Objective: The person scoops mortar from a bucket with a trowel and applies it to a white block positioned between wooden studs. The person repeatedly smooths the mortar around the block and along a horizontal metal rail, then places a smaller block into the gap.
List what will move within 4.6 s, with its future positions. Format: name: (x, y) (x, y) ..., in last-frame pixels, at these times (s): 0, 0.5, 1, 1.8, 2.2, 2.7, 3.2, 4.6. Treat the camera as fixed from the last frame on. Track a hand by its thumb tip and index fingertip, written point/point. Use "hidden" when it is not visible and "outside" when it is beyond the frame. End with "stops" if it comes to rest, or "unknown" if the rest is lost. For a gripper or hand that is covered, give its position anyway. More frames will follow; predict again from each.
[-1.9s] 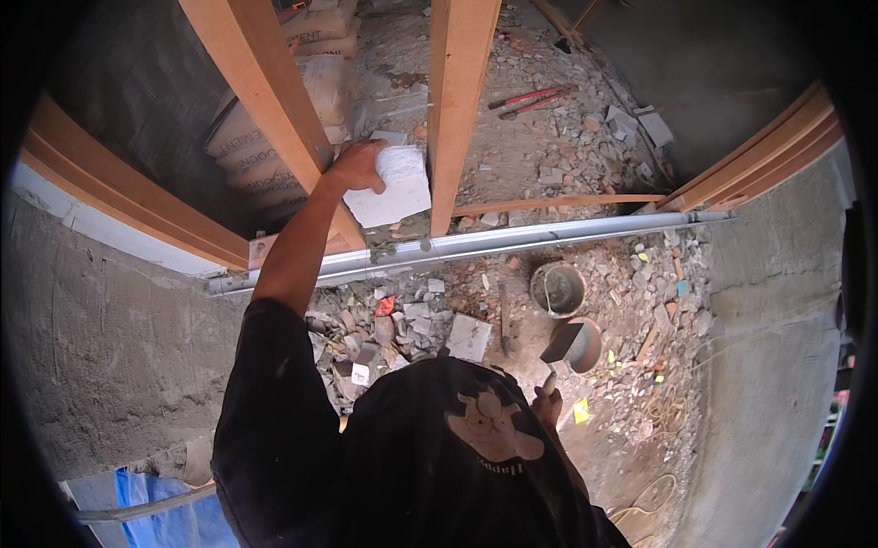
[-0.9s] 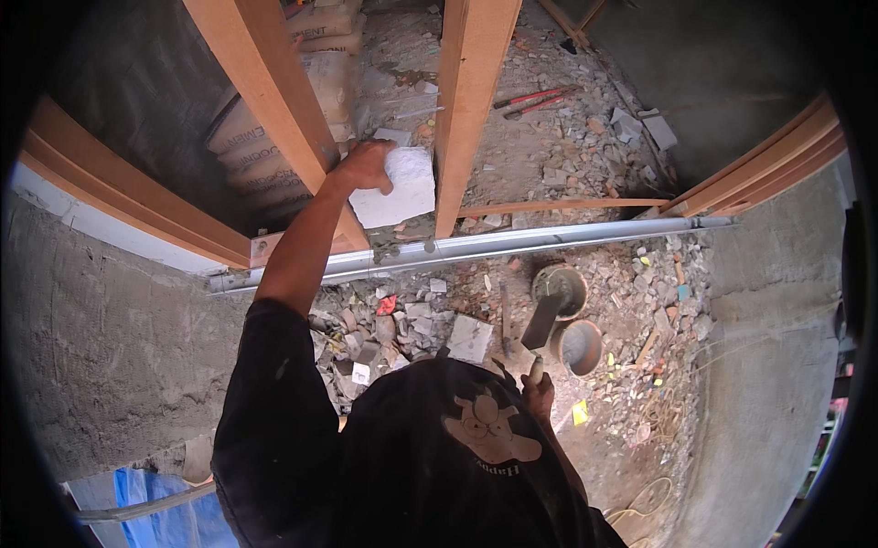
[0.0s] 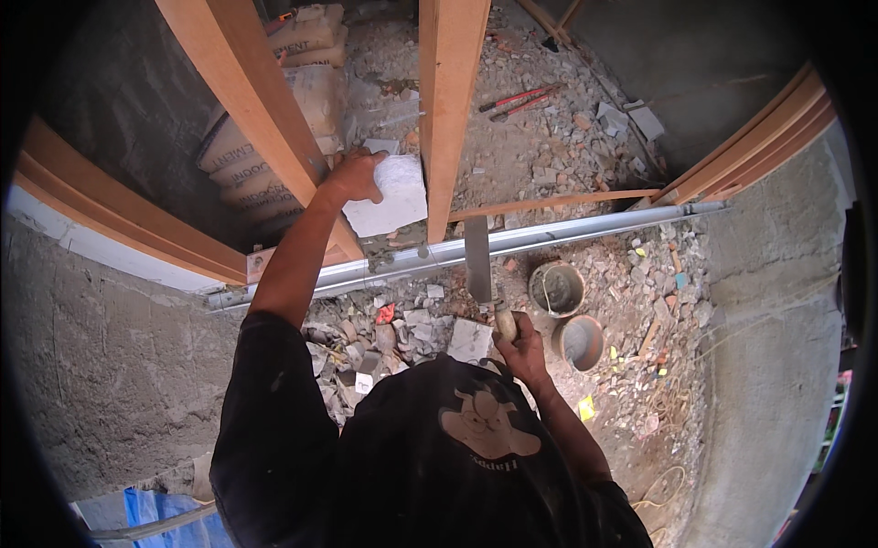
white concrete block: (390, 196) (391, 195) (391, 196) (388, 197) (393, 218) (466, 346) (515, 373) (579, 339)
trowel with wooden handle: (480, 270) (493, 265) (500, 280) (536, 310) (570, 343) (602, 360) (583, 344) (586, 348)
left hand: (370, 201)/(381, 153) (367, 203)/(377, 156) (364, 200)/(375, 158) (362, 201)/(369, 157) (357, 239)/(359, 183) (447, 371)/(442, 334) (510, 396)/(501, 368) (571, 351)/(570, 330)
right hand: (496, 335)/(505, 318) (499, 334)/(505, 322) (502, 347)/(509, 335) (521, 357)/(528, 352) (545, 382)/(552, 379) (593, 386)/(594, 390) (584, 358)/(582, 361) (584, 378)/(589, 376)

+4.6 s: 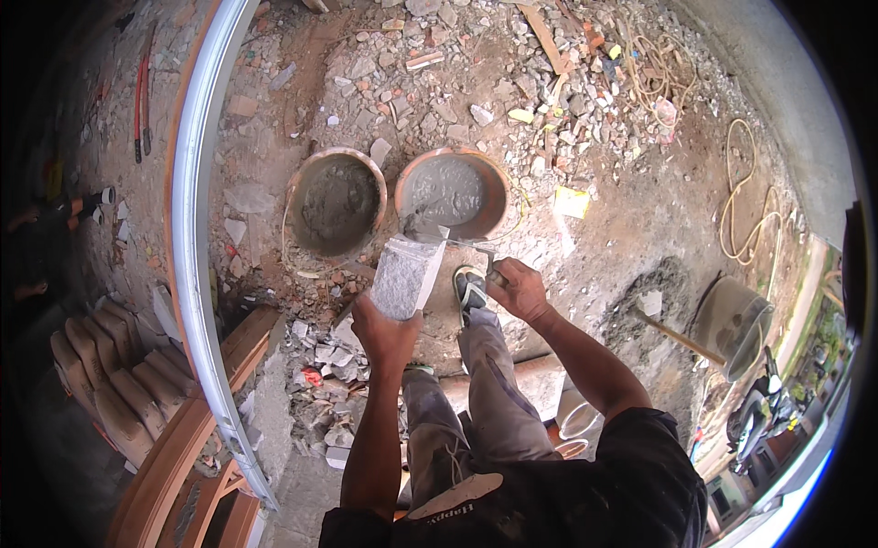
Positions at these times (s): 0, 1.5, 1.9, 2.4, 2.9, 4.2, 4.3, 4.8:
white concrete block: (407, 275) (400, 287) (387, 290) (393, 277) (391, 284) outside outside (194, 516)
trowel with wooden handle: (446, 240) (447, 199) (451, 214) (437, 249) (436, 245) (444, 302) (412, 323) (421, 374)
left hand: (413, 315)/(375, 295) (404, 334)/(363, 310) (394, 336)/(353, 313) (400, 316)/(357, 294) (392, 323)/(351, 299) outside outside (206, 527)/(174, 516)
right hand: (489, 286)/(495, 270) (473, 211)/(473, 211) (482, 222)/(486, 216) (478, 288)/(481, 274) (476, 276)/(480, 264) (466, 337)/(474, 339) (440, 356)/(447, 356) (450, 400)/(457, 400)

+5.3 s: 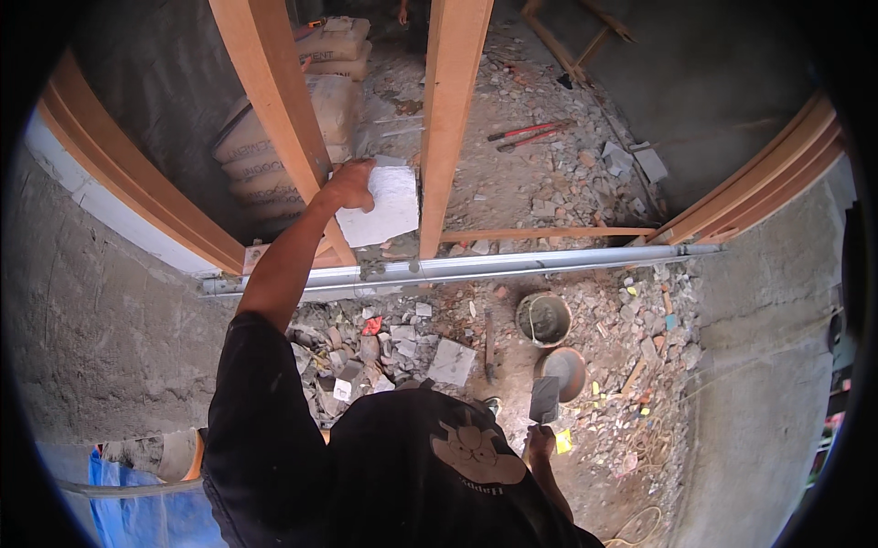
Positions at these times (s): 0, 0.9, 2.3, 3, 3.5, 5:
trowel with wooden handle: (545, 403) (537, 397) (522, 386) (499, 340) (415, 192) (451, 273)
right hand: (530, 426)/(531, 430) (526, 423)/(526, 427) (512, 415)/(511, 420) (494, 385)/(502, 376) (427, 271)/(439, 234) (454, 344)/(471, 314)

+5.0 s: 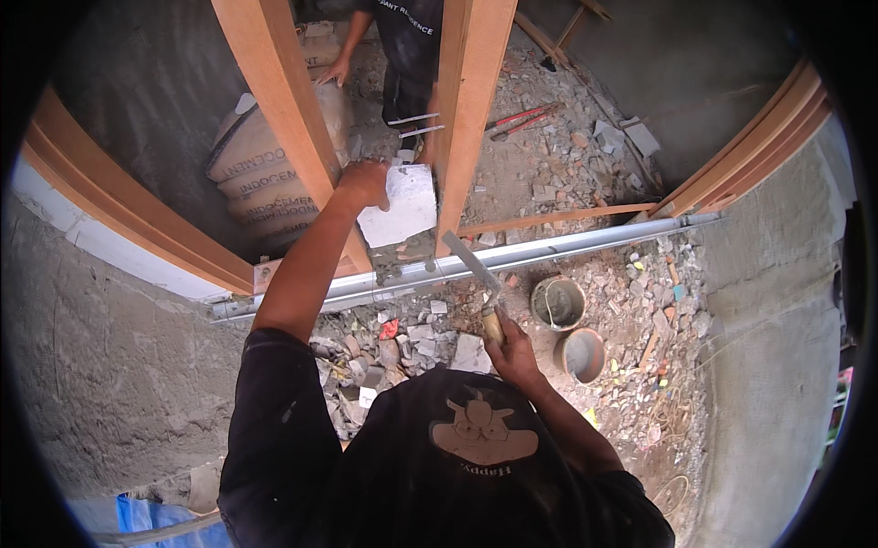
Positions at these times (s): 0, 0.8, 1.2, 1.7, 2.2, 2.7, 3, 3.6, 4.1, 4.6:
trowel with wooden handle: (475, 269) (492, 306) (444, 280) (441, 281) (435, 216) (421, 183) (417, 169) (416, 168) (421, 166) (452, 259)
right hand: (487, 339)/(499, 307) (494, 360)/(503, 343) (444, 317)/(450, 316) (451, 322)/(453, 318) (452, 293)/(460, 258) (436, 259)/(447, 226) (425, 236)/(437, 206) (421, 238)/(433, 207) (428, 236)/(441, 206) (457, 330)/(467, 297)

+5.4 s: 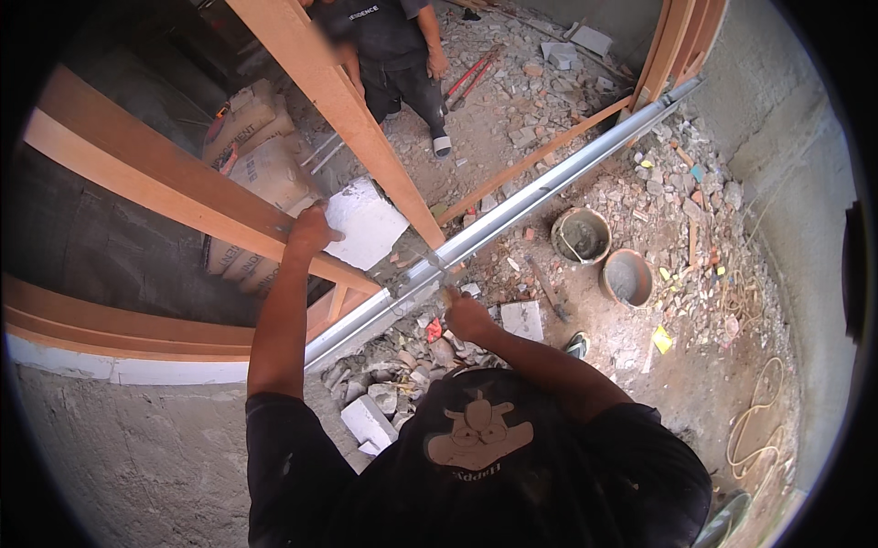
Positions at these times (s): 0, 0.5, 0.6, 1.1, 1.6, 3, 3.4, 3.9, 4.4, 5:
trowel with wooden handle: (429, 275) (367, 196) (366, 191) (365, 193) (370, 202) (619, 265) (596, 227) (583, 241) (576, 255) (581, 282)
left hand: (339, 238)/(323, 202) (346, 234)/(332, 202) (348, 233)/(335, 201) (347, 233)/(332, 202) (349, 230)/(335, 206) (475, 393)/(462, 386) (523, 437)/(508, 445) (543, 436)/(532, 444) (546, 437)/(533, 446) (441, 365)/(429, 363)
right hand: (451, 313)/(453, 283) (414, 265)/(412, 225) (410, 256)/(409, 217) (410, 259)/(408, 219) (407, 265)/(406, 228) (629, 288)/(631, 290) (609, 240)/(610, 240) (596, 258)/(595, 259) (587, 261)/(591, 267) (611, 305)/(607, 307)

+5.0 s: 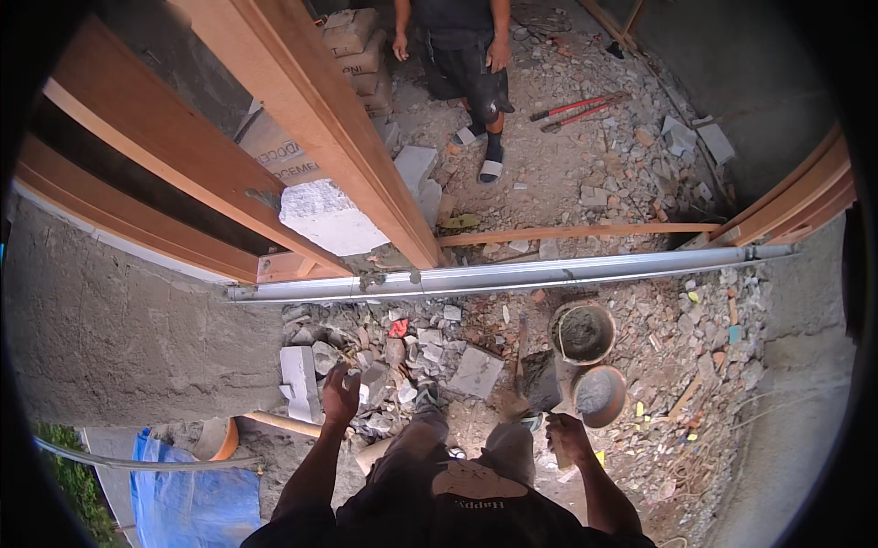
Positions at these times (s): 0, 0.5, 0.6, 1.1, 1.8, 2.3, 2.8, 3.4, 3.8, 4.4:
trowel with wooden handle: (540, 384) (344, 261) (329, 240) (344, 200) (339, 202) (336, 208) (341, 204) (373, 284) (553, 379) (601, 363)
left hand: (357, 378)/(348, 369) (336, 217)/(330, 191) (340, 218)/(336, 194) (343, 218)/(339, 195) unknown
right hand: (551, 425)/(548, 422) (386, 331)/(376, 321) (368, 287)/(355, 284) (378, 232)/(365, 240) (368, 238)/(355, 244) (359, 243)/(350, 250) (367, 231)/(355, 240) (397, 349)/(390, 341) (535, 413)/(534, 417) (598, 390)/(600, 391)

